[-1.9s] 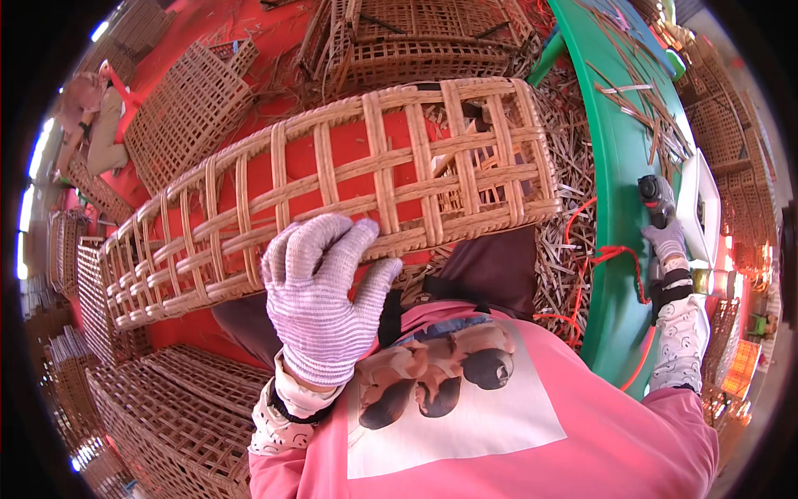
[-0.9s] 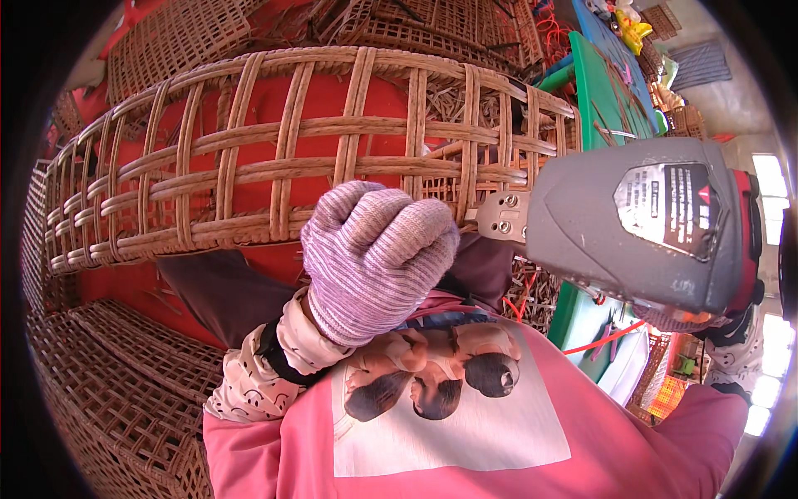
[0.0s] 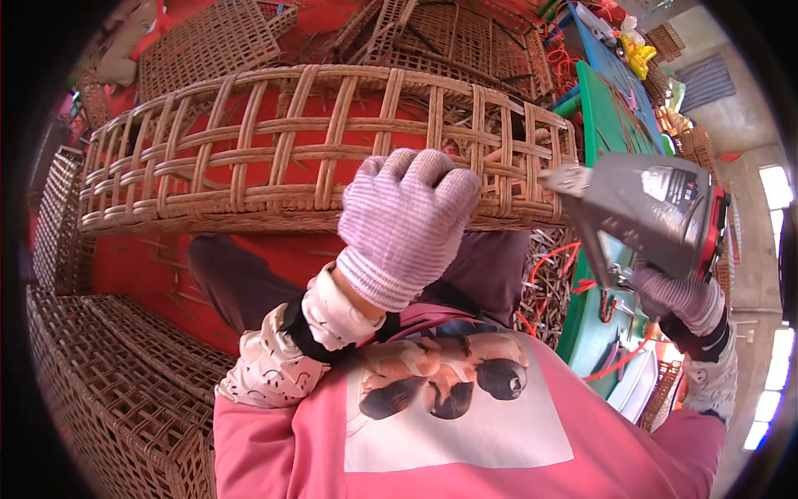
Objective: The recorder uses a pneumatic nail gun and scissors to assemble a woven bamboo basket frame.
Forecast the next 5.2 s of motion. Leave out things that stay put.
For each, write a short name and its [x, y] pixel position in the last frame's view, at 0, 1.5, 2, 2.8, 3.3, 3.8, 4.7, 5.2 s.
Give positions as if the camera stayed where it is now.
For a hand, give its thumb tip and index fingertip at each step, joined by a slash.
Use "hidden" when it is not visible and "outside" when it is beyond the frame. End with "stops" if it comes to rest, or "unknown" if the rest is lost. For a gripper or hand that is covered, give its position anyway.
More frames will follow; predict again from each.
woven rectangular basket frame: [322, 147] [226, 202] [185, 206] [168, 201] [154, 210] [151, 208] [280, 171] [264, 174]
gray pneumatic nail gun: [642, 225] [660, 138] [248, 146] [122, 174] [98, 209] [53, 259] [635, 256] [634, 257]
left hand: [465, 200]/[465, 189] [188, 277]/[121, 242] [181, 266]/[137, 228] [205, 255]/[179, 233] [212, 269]/[183, 257] [204, 261]/[176, 245] [143, 276]/[126, 257] [194, 268]/[170, 248]
right hand: [639, 273]/[634, 237] [675, 180]/[665, 186] [509, 180]/[480, 150] [359, 216]/[347, 183] [319, 241]/[314, 205] [301, 237]/[305, 196] [626, 248]/[637, 228] [174, 201]/[152, 164]

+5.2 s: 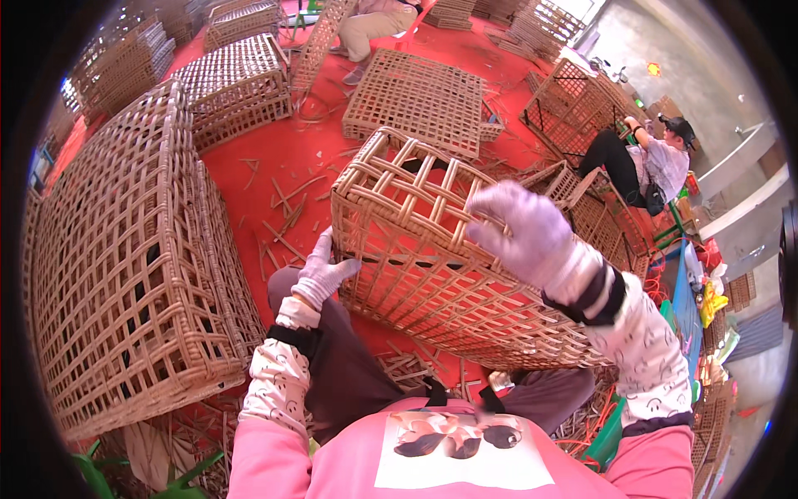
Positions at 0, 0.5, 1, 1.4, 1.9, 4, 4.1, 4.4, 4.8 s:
woven rectangular basket frame: [461, 256] [463, 247] [480, 227] [532, 227] [562, 323] [516, 270] [518, 271] [531, 283] [529, 285]
left hand: [355, 264]/[341, 229] [350, 271]/[334, 237] [348, 237]/[339, 190] [476, 259]/[533, 230] [565, 327]/[576, 308] [519, 324]/[535, 287] [533, 355]/[553, 317] [519, 358]/[539, 321] [506, 338]/[519, 307]
right hand: [473, 238]/[477, 202] [464, 198]/[447, 158] [504, 162]/[493, 132] [606, 273]/[590, 261] [555, 371]/[592, 326] [596, 360]/[607, 356] [594, 351]/[600, 355] [599, 363]/[607, 358] [610, 459]/[620, 465]

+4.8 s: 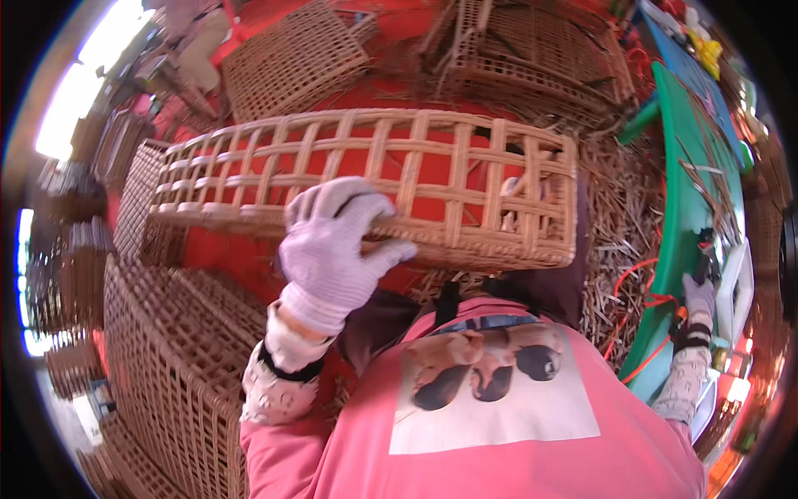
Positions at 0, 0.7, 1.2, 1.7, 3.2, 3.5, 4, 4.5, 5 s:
woven rectangular basket frame: [374, 181] [337, 198] [309, 207] [296, 216] [365, 190] [322, 199] [314, 190] [378, 151] [451, 148]
gray pneumatic nail gun: [702, 264] [712, 233] [603, 152] [523, 168] [691, 228] [685, 274] stops
left hand: [397, 251]/[377, 215] [382, 271]/[366, 224] [400, 268]/[381, 258] [402, 263]/[389, 259] [187, 207]/[180, 199] [171, 204]/[167, 204] [196, 207]/[187, 191] [300, 217]/[252, 193] [388, 214]/[364, 176]
right hand: [684, 271]/[700, 272] [712, 241]/[710, 237] [629, 280]/[609, 209] [517, 317]/[517, 227] [688, 212]/[698, 192] [528, 271]/[512, 218] [558, 143]/[528, 99] [621, 118]/[603, 93] [679, 169]/[681, 140]

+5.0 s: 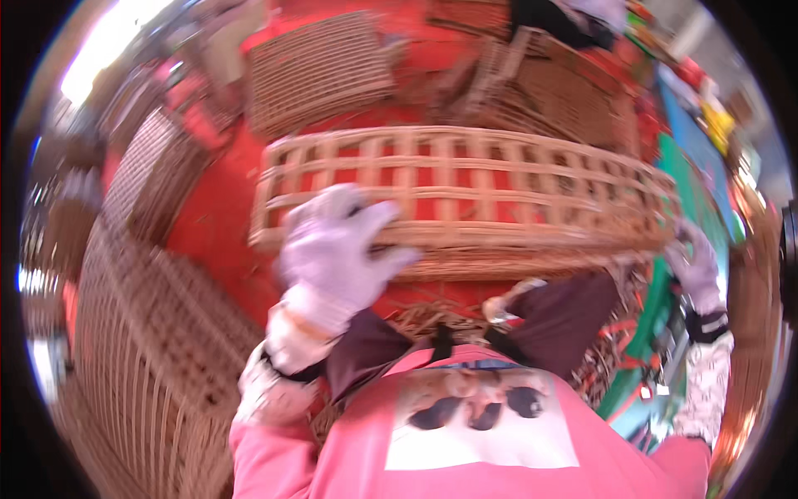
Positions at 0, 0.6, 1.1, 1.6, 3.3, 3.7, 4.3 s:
woven rectangular basket frame: [468, 200] [485, 201] [455, 199] [397, 200] [454, 196] [439, 199] [415, 177]
gray pneumatic nail gun: [667, 343] [683, 302] [713, 262] [522, 217] [679, 284] hidden hidden
left hand: [398, 256]/[382, 214] [380, 252]/[375, 212] [392, 264]/[381, 247] [401, 281]/[392, 275] [264, 224]/[254, 210] [289, 199]/[309, 204] [288, 170]/[290, 191]
right hand: [676, 247]/[684, 220] [668, 311]/[671, 305] [726, 291]/[717, 253] [558, 310]/[558, 263] [672, 277]/[684, 265] [598, 158]/[596, 158] [573, 130]/[573, 128]

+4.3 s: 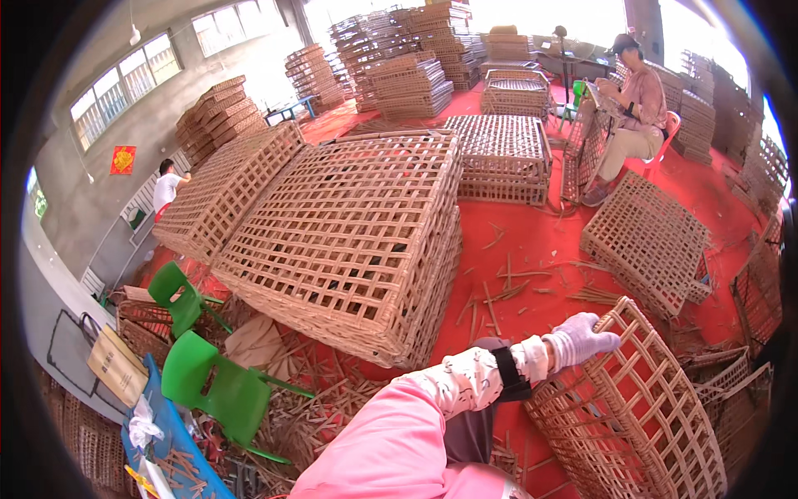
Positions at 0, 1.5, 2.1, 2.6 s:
woven rectangular basket frame: [630, 412] [327, 212] [406, 211] [550, 178]
left hand: [618, 340]/[599, 342] [407, 300]/[381, 295] [410, 315]/[389, 295] [575, 383]/[582, 376]
right hand: [699, 487]/[701, 486] [415, 171]/[420, 161] [556, 313]/[559, 316] [656, 341]/[660, 336]

